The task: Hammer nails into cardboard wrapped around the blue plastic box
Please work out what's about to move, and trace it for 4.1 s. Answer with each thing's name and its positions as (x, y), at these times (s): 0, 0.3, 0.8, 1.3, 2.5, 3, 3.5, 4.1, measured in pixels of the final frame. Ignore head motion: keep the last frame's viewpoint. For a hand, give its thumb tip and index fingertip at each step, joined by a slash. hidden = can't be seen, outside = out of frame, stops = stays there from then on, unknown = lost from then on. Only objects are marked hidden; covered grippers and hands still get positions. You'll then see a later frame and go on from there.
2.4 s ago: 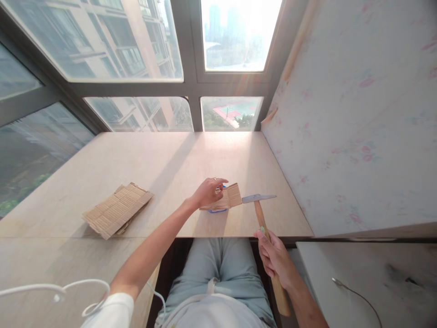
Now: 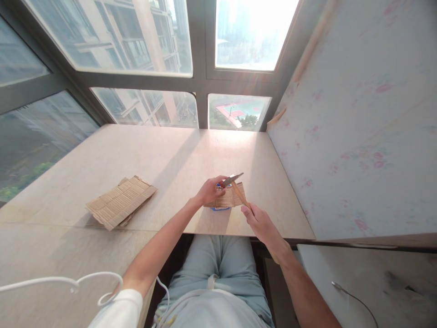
wooden-handled hammer: (243, 200) (243, 201) (242, 200) (243, 200) (252, 209) (254, 212) (262, 223) (256, 203)
left hand: (223, 190)/(229, 181) (223, 190)/(228, 179) (223, 190)/(228, 181) (223, 190)/(228, 182) (228, 196)/(227, 182) (219, 195)/(222, 180) (199, 197)/(196, 189) (209, 195)/(211, 192)
right hand: (243, 206)/(244, 215) (242, 206)/(244, 216) (242, 205)/(243, 214) (242, 205)/(243, 213) (248, 209)/(248, 217) (249, 212)/(251, 222) (255, 222)/(259, 231) (245, 198)/(247, 201)

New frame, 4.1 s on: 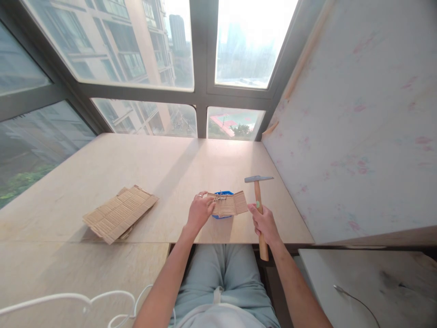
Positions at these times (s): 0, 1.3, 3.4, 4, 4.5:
wooden-handled hammer: (259, 210) (257, 202) (211, 260) (221, 249) (170, 243)
left hand: (213, 203)/(214, 200) (213, 199)/(212, 196) (222, 296)/(227, 279) (229, 289)/(226, 245) (179, 257)/(174, 242)
right hand: (249, 205)/(250, 208) (247, 199)/(251, 202) (208, 272)/(204, 262) (215, 254)/(212, 243) (230, 212)/(226, 208)

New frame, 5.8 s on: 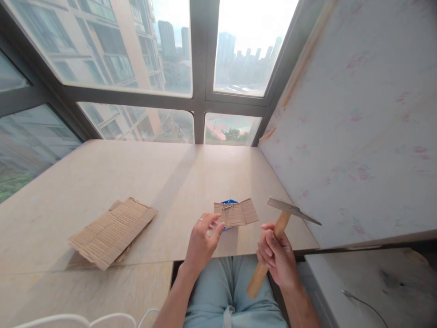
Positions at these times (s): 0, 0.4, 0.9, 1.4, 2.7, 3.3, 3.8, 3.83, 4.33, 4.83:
wooden-handled hammer: (274, 241) (254, 214) (264, 211) (264, 212) (266, 215) (277, 229) (276, 249) (275, 250) (230, 262) (194, 243)
left hand: (222, 224)/(223, 217) (228, 211)/(232, 202) (224, 206)/(227, 209) (223, 201)/(226, 204) (224, 212)/(223, 201) (207, 224)/(204, 219) (235, 254)/(229, 242) (245, 261)/(237, 244) (251, 271)/(241, 258) (207, 249)/(203, 248)
right hand: (267, 231)/(261, 230) (239, 209)/(240, 207) (249, 206)/(253, 207) (250, 205)/(255, 207) (251, 205)/(256, 207) (263, 215)/(261, 216) (264, 230)/(262, 231) (263, 232)/(261, 232) (248, 247)/(238, 237) (234, 183)/(231, 183)

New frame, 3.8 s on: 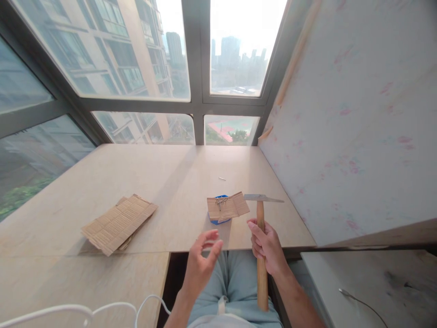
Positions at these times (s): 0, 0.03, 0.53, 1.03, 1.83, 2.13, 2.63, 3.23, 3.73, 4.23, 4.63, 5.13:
wooden-handled hammer: (261, 241) (260, 241) (216, 250) (186, 234) (197, 213) (201, 207) (201, 210) stops
small metal nail: (222, 179) (222, 179) (222, 179) (222, 179) (219, 175) (222, 177) (216, 187) (215, 192) (215, 194) (215, 194) hidden hidden
left hand: (221, 244)/(218, 234) (229, 250)/(225, 236) (233, 258)/(228, 249) (196, 239)/(195, 239) (208, 211)/(205, 220) (212, 205)/(207, 212) (210, 208)/(207, 215) stops
right hand: (249, 222)/(250, 224) (248, 223)/(248, 225) (229, 235)/(222, 227) (229, 180)/(227, 181) (225, 180)/(221, 180) (230, 182)/(227, 184) (223, 196)/(220, 199) (225, 201)/(220, 203) (224, 201)/(220, 204) (225, 201)/(219, 201) (219, 212)/(220, 188) (225, 200)/(224, 184)

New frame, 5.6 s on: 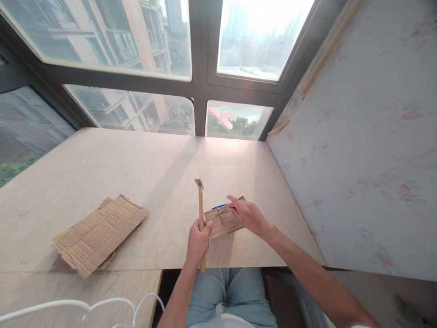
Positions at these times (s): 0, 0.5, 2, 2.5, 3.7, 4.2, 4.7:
right hand: (230, 208)/(225, 199) (227, 207)/(225, 204) (228, 220)/(230, 223) (234, 209)/(227, 209) (233, 205)/(231, 211) stops

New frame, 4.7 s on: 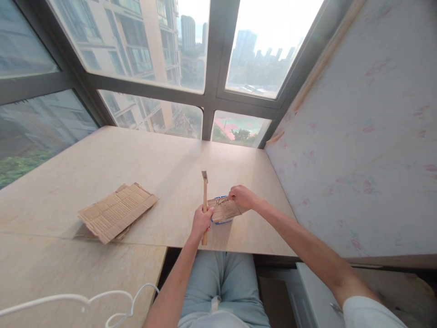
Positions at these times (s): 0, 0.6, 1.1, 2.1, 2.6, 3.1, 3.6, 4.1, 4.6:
wooden-handled hammer: (205, 205) (204, 204) (196, 203) (258, 207) (254, 209) (255, 209) (255, 216) stops
small metal nail: hidden hidden hidden hidden hidden (210, 197) (222, 192) (241, 194) (239, 195)
left hand: (214, 208)/(209, 212) (214, 205)/(208, 210) (206, 204)/(202, 209) (220, 203)/(218, 203) (220, 201)/(219, 204) (208, 199)/(209, 202) (218, 189)/(222, 191) (239, 195)/(243, 194) (236, 197)/(240, 195)
right hand: (234, 198)/(231, 203) (236, 189)/(224, 188) (215, 196)/(212, 190) (246, 204)/(251, 203) (245, 206)/(250, 207) (245, 205)/(250, 207) (245, 211)/(250, 213) stops

